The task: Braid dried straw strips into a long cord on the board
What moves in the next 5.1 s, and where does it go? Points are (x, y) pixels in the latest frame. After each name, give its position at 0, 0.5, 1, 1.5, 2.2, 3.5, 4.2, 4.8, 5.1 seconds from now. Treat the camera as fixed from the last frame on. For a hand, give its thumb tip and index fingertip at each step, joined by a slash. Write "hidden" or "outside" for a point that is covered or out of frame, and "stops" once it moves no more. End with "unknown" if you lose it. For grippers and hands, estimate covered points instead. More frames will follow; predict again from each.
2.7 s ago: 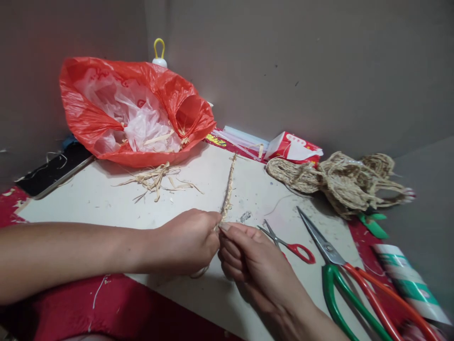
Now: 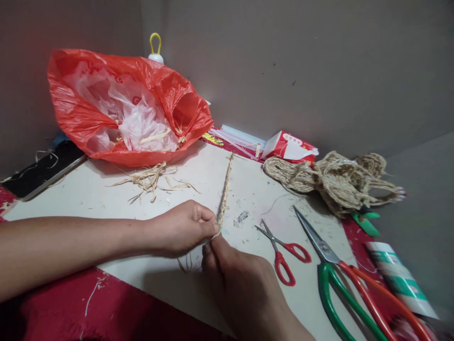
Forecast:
left hand: (222, 231)/(212, 242) (232, 230)/(220, 240) (233, 226)/(217, 238) (236, 227)/(216, 236) (227, 238)/(225, 231) (211, 229)/(211, 245) (221, 230)/(210, 240) (221, 234)/(212, 249) (221, 235)/(211, 252)
right hand: (210, 254)/(206, 252) (207, 264)/(196, 260) (228, 217)/(215, 224) (223, 224)/(236, 246) (219, 225)/(230, 254) (217, 228)/(217, 248) (217, 232)/(219, 250) (211, 237)/(216, 261) (218, 248)/(215, 259)

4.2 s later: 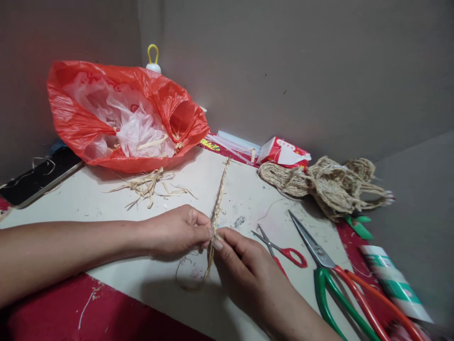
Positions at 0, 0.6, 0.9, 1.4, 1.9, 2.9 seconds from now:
braided straw cord: (218, 207) (219, 208) (220, 208) (220, 213) (219, 210) (229, 214)
left hand: (217, 237)/(206, 247) (217, 240)/(209, 256) (218, 241)/(208, 258) (222, 236)/(209, 251) (226, 239)/(215, 254) (202, 208)/(187, 224)
right hand: (214, 239)/(216, 257) (208, 243)/(212, 267) (215, 255)/(212, 265) (201, 307)/(198, 288) (213, 229)/(217, 256) (221, 228)/(233, 254)

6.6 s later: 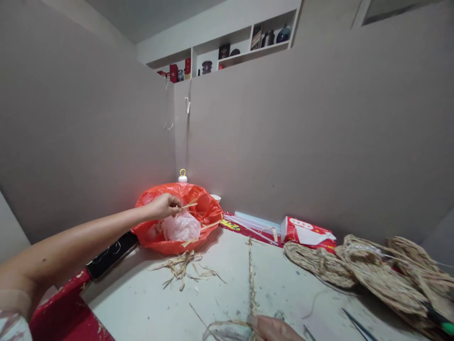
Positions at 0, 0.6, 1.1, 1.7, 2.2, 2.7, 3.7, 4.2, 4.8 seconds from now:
braided straw cord: hidden hidden hidden (254, 291) (253, 293) (250, 291) (250, 289) (250, 286) (250, 283)
dried straw strip: (187, 207) (189, 201) (189, 206) (216, 207) (222, 279) (232, 315) (216, 332) hidden hidden
left hand: (182, 211)/(180, 216) (181, 209)/(178, 214) (187, 212)/(193, 207) (214, 208)/(214, 213) (235, 280)/(229, 281) (245, 324)/(238, 319) (245, 313)/(251, 317) (253, 324)/(242, 317) (254, 315)/(242, 312)

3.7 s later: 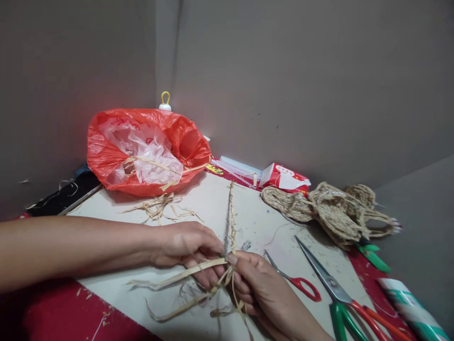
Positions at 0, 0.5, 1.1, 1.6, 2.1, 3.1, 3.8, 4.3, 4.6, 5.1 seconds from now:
braided straw cord: (231, 232) (232, 229) (234, 228) (233, 229) (242, 221) (235, 230) stops
left hand: (226, 257)/(228, 255) (230, 264)/(220, 258) (235, 259)/(221, 256) (222, 254)/(218, 263) (233, 280)/(232, 273) (224, 266)/(229, 241) (221, 279)/(223, 290) (212, 260)/(209, 274) (219, 262)/(219, 274) (238, 261)/(218, 270)
right hand: (227, 250)/(239, 281) (225, 252)/(238, 285) (232, 255)/(239, 279) (224, 255)/(221, 278) (231, 257)/(239, 282) (225, 258)/(236, 294) (223, 259)/(232, 292) (222, 260)/(217, 282) (222, 259)/(223, 283) (222, 266)/(237, 291)

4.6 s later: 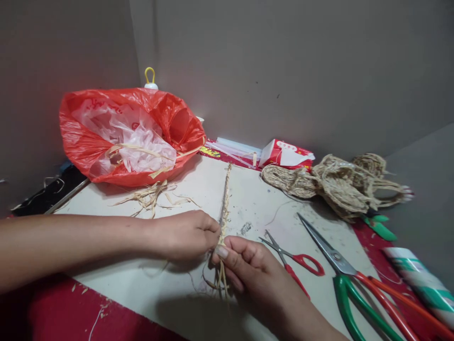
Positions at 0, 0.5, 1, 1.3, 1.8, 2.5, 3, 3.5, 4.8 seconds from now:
braided straw cord: (226, 210) (228, 212) (226, 213) (220, 214) (206, 215) (201, 211) (200, 212) (209, 209) (228, 232)
left hand: (214, 247)/(214, 260) (234, 245)/(213, 256) (225, 252)/(210, 260) (226, 253)/(214, 263) (209, 258)/(201, 261) (209, 245)/(200, 254) (213, 246)/(202, 256) (205, 246)/(200, 253) (147, 270)/(146, 252)
right hand: (217, 244)/(219, 267) (218, 251)/(234, 274) (224, 249)/(235, 274) (210, 252)/(224, 284) (208, 249)/(213, 269) (171, 287)/(170, 279) (207, 243)/(209, 244) (201, 240)/(215, 264) (211, 250)/(218, 263)

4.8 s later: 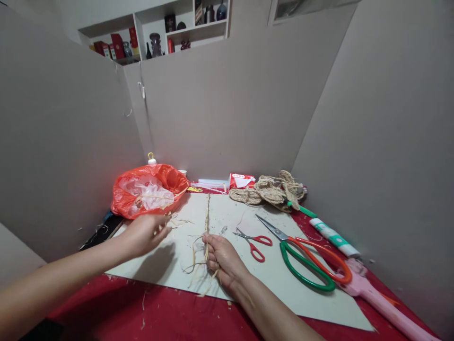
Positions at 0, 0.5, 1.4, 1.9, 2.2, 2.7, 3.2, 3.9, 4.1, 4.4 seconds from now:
braided straw cord: (208, 223) (207, 219) (206, 220) (206, 220) (207, 220) (201, 218) (198, 220) (202, 217) stops
left hand: (175, 233)/(173, 234) (207, 236)/(204, 243) (209, 237)/(203, 245) (208, 240)/(201, 245) (211, 235)/(207, 243) (206, 231)/(202, 240) (204, 231)/(203, 240) (206, 229)/(204, 244) stops
right hand: (202, 233)/(208, 241) (204, 233)/(209, 242) (211, 241)/(212, 254) (206, 251)/(205, 258) (203, 256)/(203, 262) (195, 260)/(207, 286) unknown

